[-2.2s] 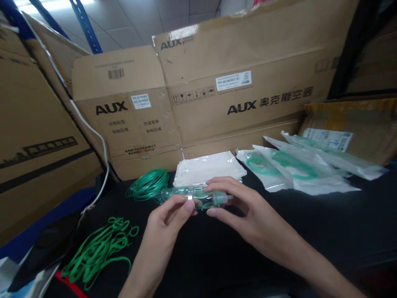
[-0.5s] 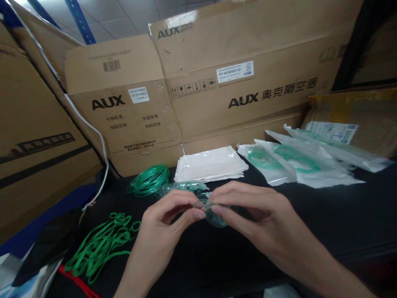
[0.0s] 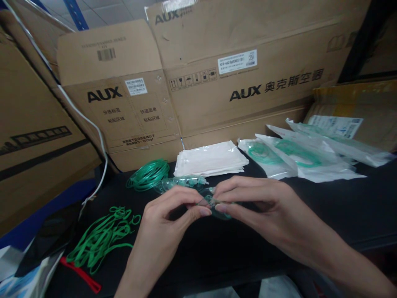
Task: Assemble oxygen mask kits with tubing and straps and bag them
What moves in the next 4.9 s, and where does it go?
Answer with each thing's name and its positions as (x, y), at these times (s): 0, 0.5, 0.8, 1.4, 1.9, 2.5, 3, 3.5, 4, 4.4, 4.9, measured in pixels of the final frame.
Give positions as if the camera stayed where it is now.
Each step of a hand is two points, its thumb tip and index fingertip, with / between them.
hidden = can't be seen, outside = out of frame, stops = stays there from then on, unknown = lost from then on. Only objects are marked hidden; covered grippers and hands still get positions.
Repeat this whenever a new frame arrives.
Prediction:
clear green oxygen mask: (217, 204) (219, 205) (221, 207) (225, 208) (221, 219) (217, 222) (214, 227) (213, 202) (200, 193) (219, 210) (218, 214)
left hand: (208, 207)/(208, 211) (214, 210)/(213, 212) (217, 215)/(217, 218) (220, 222)/(219, 222) (215, 223)/(210, 220) (216, 228)/(213, 237) (212, 229)/(210, 244) (210, 209)/(207, 214) (201, 197)/(203, 202) (116, 209)/(117, 216) (90, 235)/(90, 241)
right hand: (215, 209)/(207, 215) (218, 215)/(215, 220) (224, 220)/(218, 225) (227, 211)/(226, 219) (233, 255)/(220, 223) (214, 239)/(221, 252) (211, 245)/(219, 262) (207, 208)/(207, 196) (202, 204)/(190, 187) (215, 217)/(210, 206) (217, 219)/(211, 207)

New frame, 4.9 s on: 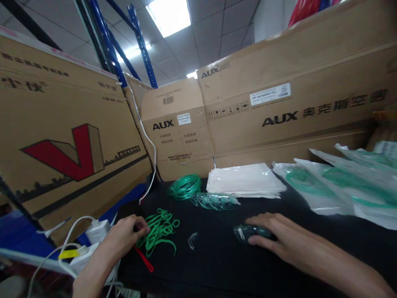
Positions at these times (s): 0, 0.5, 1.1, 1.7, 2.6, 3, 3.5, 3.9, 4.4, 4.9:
clear green oxygen mask: (250, 234) (252, 232) (272, 230) (266, 240) (262, 230) (270, 228) (275, 225) (267, 226) (260, 214) (255, 208)
green elastic strap: (149, 229) (166, 159) (243, 241) (243, 238) (235, 236) (236, 225) (259, 241) (248, 257) (232, 244) (233, 243)
left hand: (148, 224)/(147, 229) (161, 148)/(153, 152) (229, 217)/(225, 229) (237, 237)/(233, 239) (238, 218)/(243, 223) (227, 205)/(231, 204) (240, 215)/(246, 214) (248, 222)/(251, 224) (240, 214)/(240, 218) (241, 214)/(244, 216)
right hand: (250, 238)/(243, 226) (252, 238)/(247, 224) (272, 235)/(265, 217) (253, 241)/(248, 241) (247, 236)/(244, 231) (254, 230)/(253, 233) (249, 226)/(251, 231) (250, 222)/(251, 227) (258, 215)/(253, 207) (255, 205)/(251, 202)

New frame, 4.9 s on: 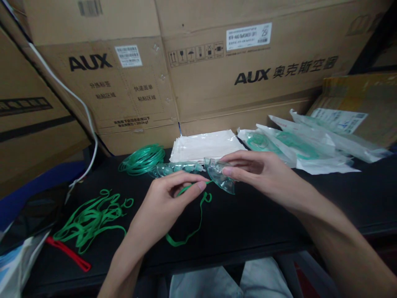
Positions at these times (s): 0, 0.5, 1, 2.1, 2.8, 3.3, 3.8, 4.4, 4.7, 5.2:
clear green oxygen mask: (221, 175) (218, 174) (216, 172) (207, 179) (208, 191) (201, 185) (212, 193) (236, 181) (229, 185) (227, 186)
green elastic strap: (194, 219) (193, 219) (193, 219) (194, 214) (194, 207) (197, 205) (201, 216) (196, 197) (195, 202) (193, 201)
left hand: (205, 184)/(208, 185) (206, 185)/(209, 186) (207, 184)/(211, 182) (210, 187)/(211, 186) (211, 193)/(211, 182) (196, 188)/(196, 179) (204, 186)/(199, 182) (186, 197)/(185, 186) (190, 205)/(188, 204) (186, 237)/(189, 235)
right hand: (222, 171)/(217, 169) (220, 170)/(216, 167) (217, 173)/(218, 164) (215, 177)/(212, 183) (218, 178)/(212, 191) (244, 162)/(239, 172) (211, 218)/(192, 172) (229, 190)/(230, 179) (221, 189)/(231, 186) (219, 192)/(226, 185)

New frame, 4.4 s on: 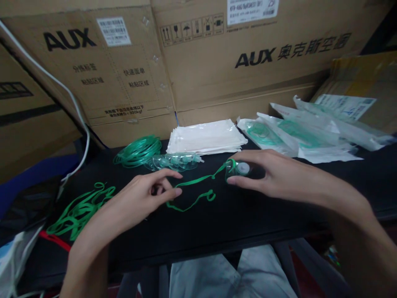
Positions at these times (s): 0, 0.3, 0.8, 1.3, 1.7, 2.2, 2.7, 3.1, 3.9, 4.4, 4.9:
clear green oxygen mask: (236, 171) (228, 175) (226, 176) (226, 174) (226, 176) (232, 173) (229, 174) (227, 174) (220, 172) (211, 176) (211, 185)
green elastic strap: (194, 189) (193, 194) (190, 193) (194, 219) (196, 203) (197, 198) (194, 194) (194, 193) (193, 179) (191, 175) (193, 180)
left hand: (183, 188)/(182, 178) (187, 197)/(185, 195) (183, 228)/(187, 226) (154, 245)/(150, 235) (188, 201)/(174, 200) (205, 178)/(204, 184) (206, 179)/(208, 190) (207, 178)/(207, 188) (210, 182)/(207, 171) (208, 174)/(207, 164) (210, 181)/(212, 173)
right hand: (228, 181)/(229, 170) (219, 180)/(230, 177) (217, 182)/(225, 176) (217, 180)/(225, 177) (215, 175)/(225, 185) (221, 163)/(226, 186) (219, 163)/(223, 185) (218, 165)/(220, 185) (211, 159)/(209, 167) (214, 169)/(206, 172) (217, 172)/(207, 181)

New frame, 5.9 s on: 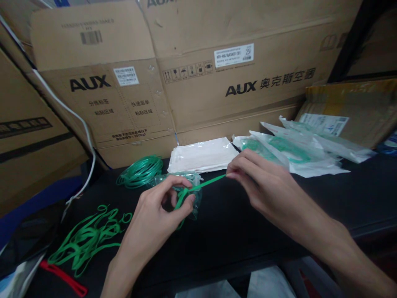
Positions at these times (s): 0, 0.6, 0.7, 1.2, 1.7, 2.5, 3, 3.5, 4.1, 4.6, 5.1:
clear green oxygen mask: (191, 197) (211, 179) (215, 175) (237, 168) (238, 161) (242, 167) (238, 175) (239, 176) (242, 173) (283, 174) (260, 194)
green elastic strap: (195, 190) (200, 187) (202, 184) (188, 178) (199, 188) (227, 195) (224, 199) (225, 199) (228, 200) (264, 206) (265, 224)
coiled green oxygen tubing: hidden hidden hidden hidden hidden (135, 169) hidden hidden (119, 120) (190, 197) (209, 238)
left hand: (190, 195)/(187, 189) (200, 187)/(197, 182) (195, 185)/(193, 177) (122, 169)/(132, 177) (188, 210)/(189, 208) (126, 161)/(125, 161) unknown
right hand: (232, 172)/(229, 180) (201, 193)/(201, 173) (205, 188)/(205, 169) (235, 177)/(225, 160) (246, 158)/(236, 150) (231, 175)/(228, 169) (229, 182)/(224, 175) (230, 184)/(226, 177) (233, 180)/(228, 175) (264, 187)/(258, 181) (245, 202)/(252, 205)

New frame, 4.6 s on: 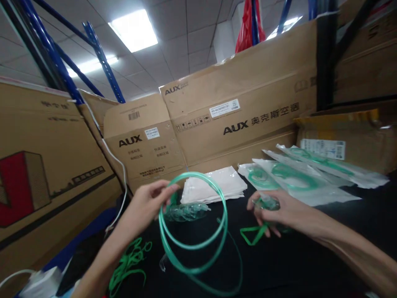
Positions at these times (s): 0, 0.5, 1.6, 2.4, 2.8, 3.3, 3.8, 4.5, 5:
clear green oxygen mask: (267, 204) (259, 224) (283, 192) hidden hidden hidden (241, 227) (239, 251) (232, 247)
green elastic strap: (254, 234) (266, 256) (301, 234) hidden hidden (261, 226) hidden hidden (232, 264)
coiled green oxygen tubing: (194, 225) (219, 272) (226, 274) (218, 254) (215, 251) (216, 252) (216, 255) (213, 250) (211, 250)
left hand: (178, 188)/(173, 198) (199, 234)/(199, 226) (213, 235)/(215, 227) (202, 240)/(205, 234) (193, 246)/(202, 248) (206, 265)/(208, 268) (210, 267)/(212, 263) (209, 247)/(214, 247) (211, 248)/(215, 244)
right hand: (251, 217)/(250, 211) (245, 233)/(254, 236) (258, 195)/(269, 203) (249, 229)/(237, 238) (245, 256)/(240, 264) (230, 267)/(226, 274) (229, 241)/(228, 222) (226, 260)/(221, 243) (218, 249)/(217, 244)

